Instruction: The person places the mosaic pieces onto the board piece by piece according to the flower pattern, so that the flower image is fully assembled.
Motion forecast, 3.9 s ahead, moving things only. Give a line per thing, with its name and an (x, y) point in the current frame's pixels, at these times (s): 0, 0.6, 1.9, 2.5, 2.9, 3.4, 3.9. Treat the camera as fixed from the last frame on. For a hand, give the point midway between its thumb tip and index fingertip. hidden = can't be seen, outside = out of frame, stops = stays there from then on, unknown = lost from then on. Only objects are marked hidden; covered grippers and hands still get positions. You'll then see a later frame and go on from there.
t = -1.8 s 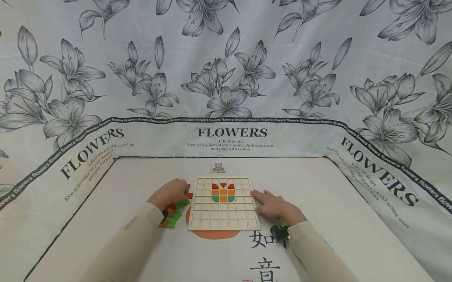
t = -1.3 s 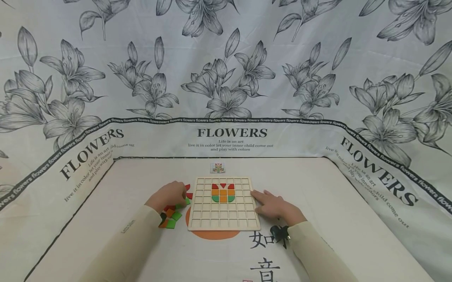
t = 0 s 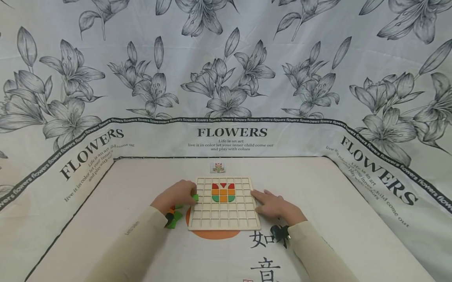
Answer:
green square tile: (195, 197) (206, 199) (225, 205) stops
left hand: (203, 200) (213, 201) (231, 209) (231, 209) (231, 209) (216, 200) (194, 196)

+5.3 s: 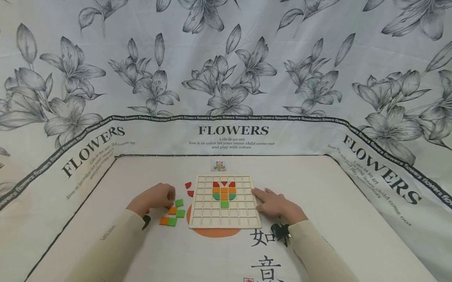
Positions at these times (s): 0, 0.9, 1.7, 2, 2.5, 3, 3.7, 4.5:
red quarter-circle tile: (173, 203) (170, 202) (191, 199) (200, 199) (210, 201) (214, 203) stops
left hand: (181, 203) (180, 202) (201, 196) (209, 197) (219, 199) (222, 200) (227, 201) (226, 203)

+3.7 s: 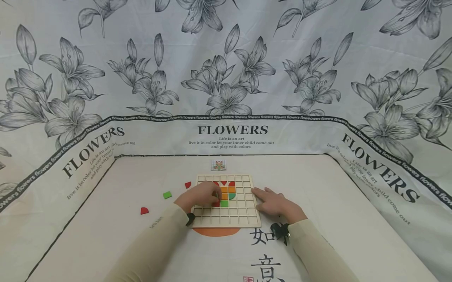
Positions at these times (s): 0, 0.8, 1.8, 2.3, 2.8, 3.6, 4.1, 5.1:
red quarter-circle tile: (188, 185) (188, 185) (188, 185) hidden hidden (193, 183) (200, 181) (226, 193)
left hand: (227, 200) (226, 202) (221, 201) (204, 184) (197, 183) (199, 183) (210, 180) (235, 191)

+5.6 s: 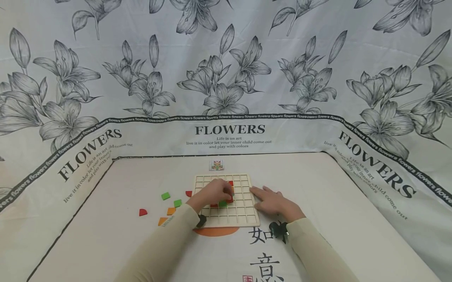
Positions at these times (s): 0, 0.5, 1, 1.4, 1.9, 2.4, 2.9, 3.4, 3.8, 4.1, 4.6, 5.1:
green square tile: (177, 203) (177, 203) (177, 203) (177, 203) (177, 203) (177, 203) (180, 201) (183, 199) (194, 197) (201, 200) (206, 202) (206, 204)
left hand: (239, 197) (242, 200) (242, 203) (238, 199) (219, 194) (194, 199) (187, 203) (192, 200) (204, 200) (212, 202) (215, 203) (216, 205)

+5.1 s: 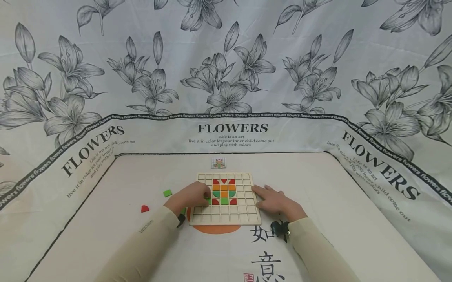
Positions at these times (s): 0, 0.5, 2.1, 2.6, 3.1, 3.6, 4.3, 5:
green square tile: (167, 193) (167, 193) hidden (175, 185) (194, 184) (216, 190) (238, 197) (244, 201)
left hand: (218, 203) (215, 200) (178, 193) (184, 188) (205, 186) (226, 192) (247, 199) (250, 202)

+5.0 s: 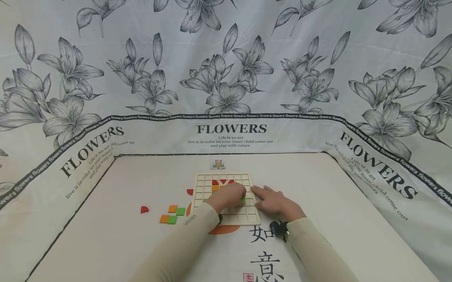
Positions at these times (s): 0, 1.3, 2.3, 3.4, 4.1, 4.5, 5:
green square tile: (180, 211) (180, 211) (180, 211) (182, 209) (204, 202) (216, 203) (225, 207)
left hand: (249, 202) (235, 199) (200, 193) (189, 210) (213, 204) (224, 206) (232, 208)

